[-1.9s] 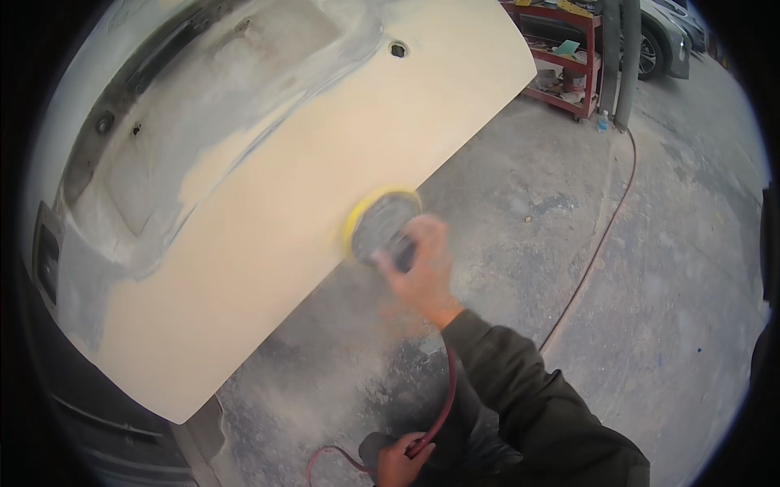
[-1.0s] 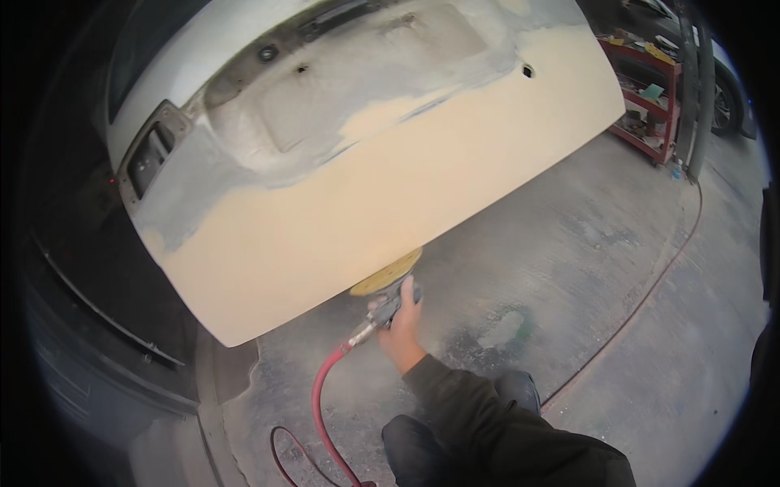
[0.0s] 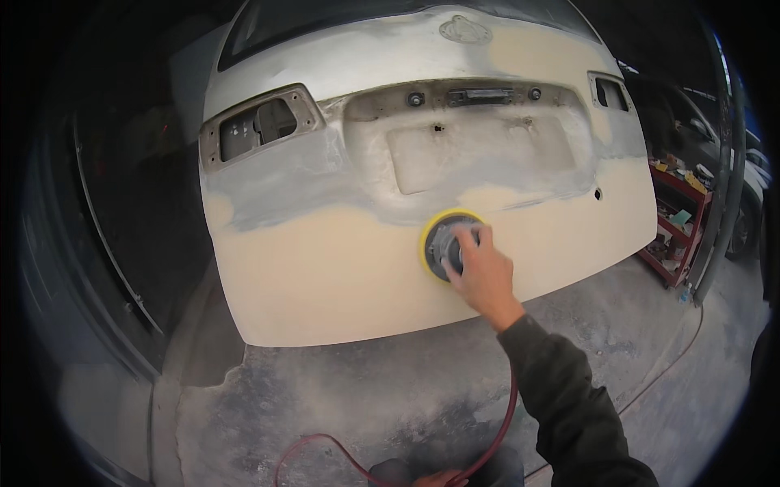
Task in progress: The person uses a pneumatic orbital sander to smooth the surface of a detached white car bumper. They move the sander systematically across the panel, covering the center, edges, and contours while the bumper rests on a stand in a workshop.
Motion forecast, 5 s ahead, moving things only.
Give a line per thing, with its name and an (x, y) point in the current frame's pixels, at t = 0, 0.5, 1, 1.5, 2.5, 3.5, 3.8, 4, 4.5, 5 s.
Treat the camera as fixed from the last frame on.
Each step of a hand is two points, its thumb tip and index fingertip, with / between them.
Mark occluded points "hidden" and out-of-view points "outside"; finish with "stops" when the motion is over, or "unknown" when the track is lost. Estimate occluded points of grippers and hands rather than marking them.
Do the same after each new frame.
orbital sander with yellow pad: (453, 245) (377, 237) (401, 250) (444, 248) (593, 207) (560, 214) (545, 222) (604, 225) (538, 258) (578, 261)
red air hose: (490, 450) (467, 450) (473, 429) (492, 421) (588, 404) (575, 413) (576, 411) (580, 413) (571, 429) (575, 428)
left hand: (465, 481)/(458, 472) (449, 476)/(440, 467) (430, 478)/(425, 468) (448, 465)/(442, 453) (577, 416)/(567, 411) (561, 429)/(554, 425) (568, 421)/(560, 418) (570, 426)/(563, 421) (568, 436)/(561, 430) (565, 443)/(560, 434)
right hand: (453, 269)/(459, 236) (375, 260)/(366, 228) (400, 268)/(402, 236) (441, 266)/(453, 237) (590, 219)/(600, 197) (558, 231)/(568, 204) (545, 243)/(553, 215) (599, 233)/(613, 215) (539, 284)/(542, 257) (576, 277)/(590, 254)

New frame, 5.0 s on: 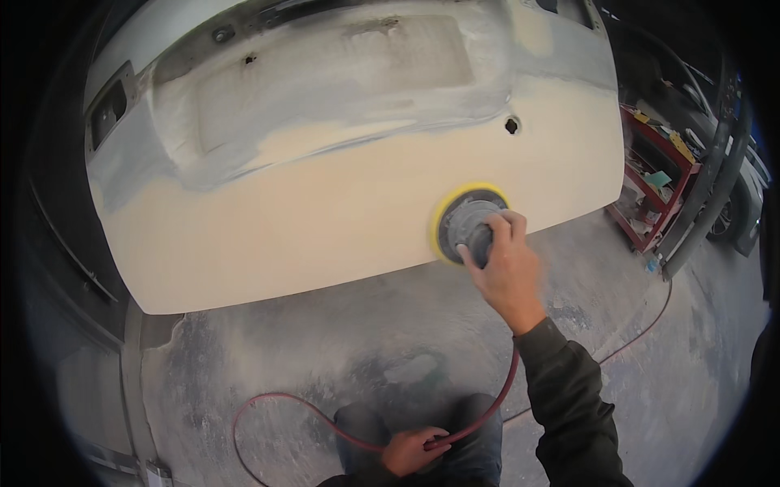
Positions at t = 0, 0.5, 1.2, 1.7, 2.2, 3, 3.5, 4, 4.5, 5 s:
orbital sander with yellow pad: (470, 225) (428, 240) (406, 173) (451, 219) (329, 240) (472, 224) (498, 214) (501, 183) (548, 195) (450, 216)
red air hose: (466, 431) (473, 426) (460, 410) (463, 414) (432, 425) (459, 415) (479, 416) (475, 404) (473, 402) (474, 414)
left hand: (449, 447)/(446, 433) (462, 448)/(460, 430) (457, 431)/(451, 420) (458, 434)/(453, 420) (439, 433)/(434, 423) (453, 434)/(447, 421) (468, 437)/(465, 424) (466, 426)/(462, 413) (461, 427)/(455, 413) (467, 437)/(462, 426)
right hand: (466, 247)/(489, 216) (424, 262)/(437, 230) (409, 194)/(426, 158) (442, 237)/(463, 209) (322, 279)/(310, 249) (469, 238)/(492, 216) (495, 225)/(521, 198) (503, 188)/(529, 163) (551, 195)/(576, 183) (446, 237)/(467, 207)

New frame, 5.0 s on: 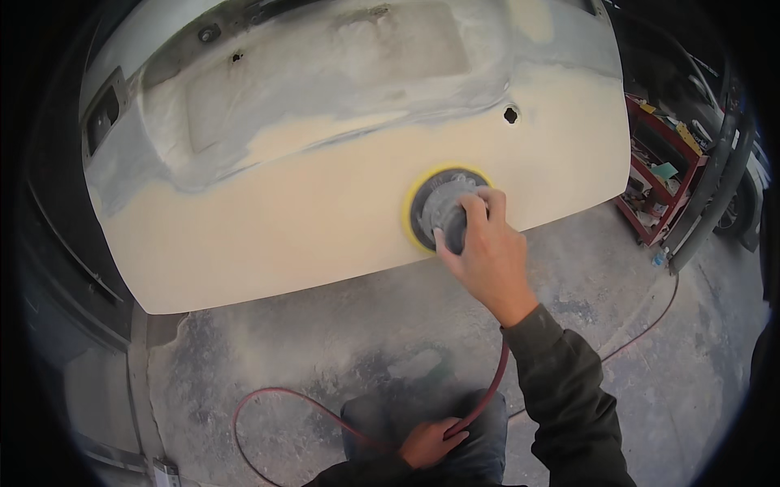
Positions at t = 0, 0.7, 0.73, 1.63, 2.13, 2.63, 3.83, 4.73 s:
orbital sander with yellow pad: (447, 211) (354, 196) (350, 206) (519, 179) (458, 215) (546, 199) (565, 225) (544, 234)
red air hose: (475, 413) (454, 415) (453, 413) (467, 404) (469, 418) (472, 401) (473, 397) (476, 421)
left hand: (467, 436)/(463, 424) (455, 433)/(454, 420) (454, 432)/(453, 420) (462, 426)/(457, 412) (471, 431)/(470, 422) (465, 416)/(463, 408) (465, 414)/(463, 401) (463, 443)/(463, 431)
right hand: (444, 233)/(465, 201) (358, 229)/(366, 191) (354, 239)/(360, 201) (517, 186)/(546, 169) (449, 239)/(470, 214) (541, 203)/(569, 194) (568, 226)/(590, 225) (538, 239)/(566, 226)

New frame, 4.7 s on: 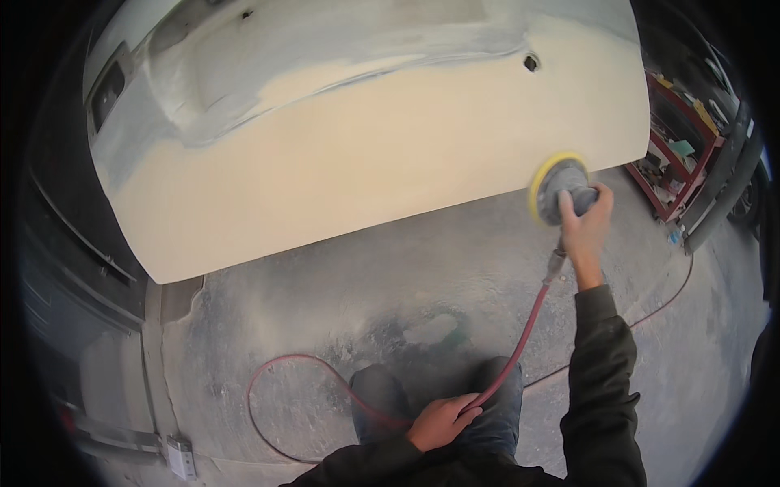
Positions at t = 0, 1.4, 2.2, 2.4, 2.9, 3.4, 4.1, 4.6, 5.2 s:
orbital sander with yellow pad: (563, 190) (289, 171) (563, 166) (601, 163) (629, 172) (571, 83) (546, 80) (538, 55) (552, 65)
red air hose: (492, 388) (433, 384) (559, 348) (593, 328) (609, 335) (607, 299) (609, 293) (602, 282) (600, 288)
left hand: (479, 411)/(479, 399) (431, 404)/(433, 398) (564, 357)/(559, 355) (594, 345)/(587, 345) (605, 359)/(595, 348) (608, 319)/(602, 318) (609, 317)/(606, 305) (605, 309)/(601, 299) (602, 314)/(597, 305)
right hand: (557, 195)/(585, 183) (309, 202)/(295, 166) (554, 194)/(576, 163) (593, 185)/(611, 164) (628, 186)/(644, 165) (569, 97)/(580, 67) (551, 95)/(556, 58) (543, 74)/(548, 37) (558, 89)/(566, 56)

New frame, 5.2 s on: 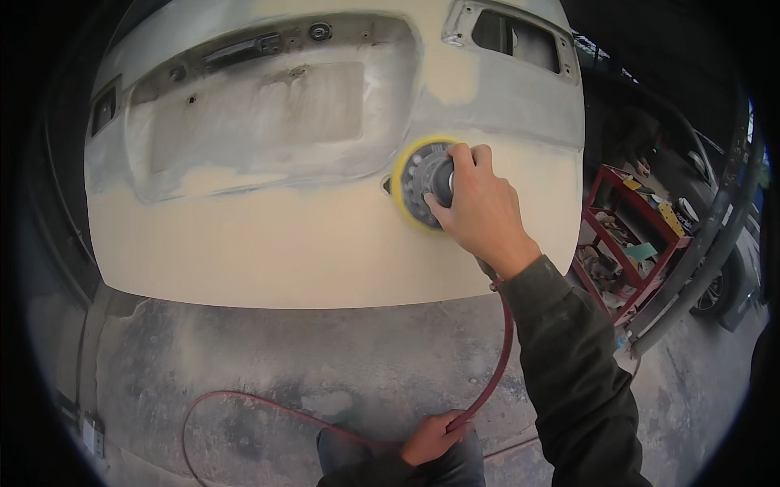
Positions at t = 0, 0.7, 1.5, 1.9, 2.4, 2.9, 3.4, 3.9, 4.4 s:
orbital sander with yellow pad: (433, 183) (352, 249) (406, 210) (410, 277) (314, 293) (472, 293) (454, 203) (464, 266) (470, 241)
red air hose: (477, 405) (467, 424) (456, 421) (460, 441) (408, 459) (447, 446) (461, 423) (471, 439) (484, 430)
left hand: (470, 431)/(470, 420) (472, 437)/(472, 429) (450, 444)/(450, 434) (456, 456)/(451, 448) (424, 462)/(419, 452) (440, 464)/(436, 450) (456, 442)/(450, 430) (461, 460)/(460, 448) (471, 450)/(466, 438)
right hand: (435, 208)/(452, 171) (356, 267)/(343, 243) (408, 234)/(417, 196) (408, 298)/(420, 272) (309, 320)/(294, 303) (463, 313)/(486, 292) (449, 225)/(475, 191) (455, 290)/(478, 261) (468, 257)/(492, 221)

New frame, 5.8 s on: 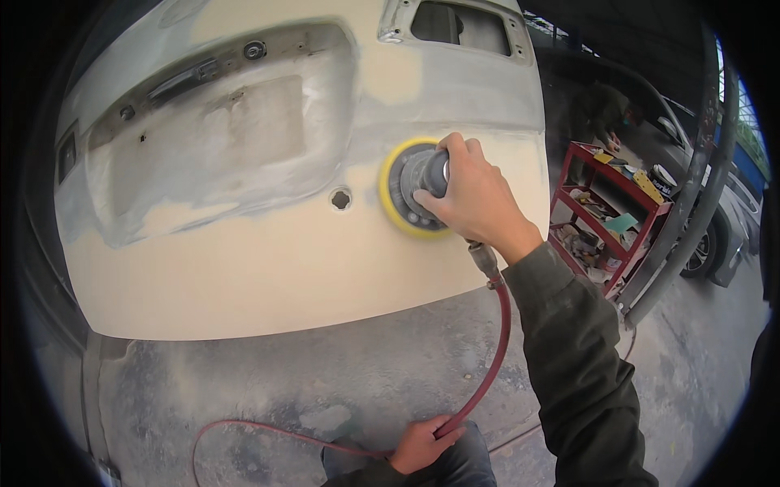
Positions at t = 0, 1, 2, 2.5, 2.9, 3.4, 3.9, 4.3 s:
orbital sander with yellow pad: (422, 185) (459, 168) (505, 178) (510, 178) (527, 175) (532, 170) (547, 198) (515, 179)
red air hose: (469, 407) (468, 403) (482, 403) (495, 397) (498, 391) (505, 384) (507, 393) (497, 400)
left hand: (463, 431)/(459, 420) (455, 436)/(450, 423) (468, 428)/(463, 418) (475, 423)/(471, 413) (481, 417)/(475, 410) (491, 410)/(485, 403) (484, 417)/(478, 411) (477, 422)/(473, 416)
right hand: (426, 190)/(448, 148) (457, 183)/(481, 149) (504, 182)/(528, 152) (513, 181)/(534, 154) (528, 179)/(548, 155) (535, 177)/(554, 156) (551, 195)/(564, 180) (523, 182)/(543, 157)

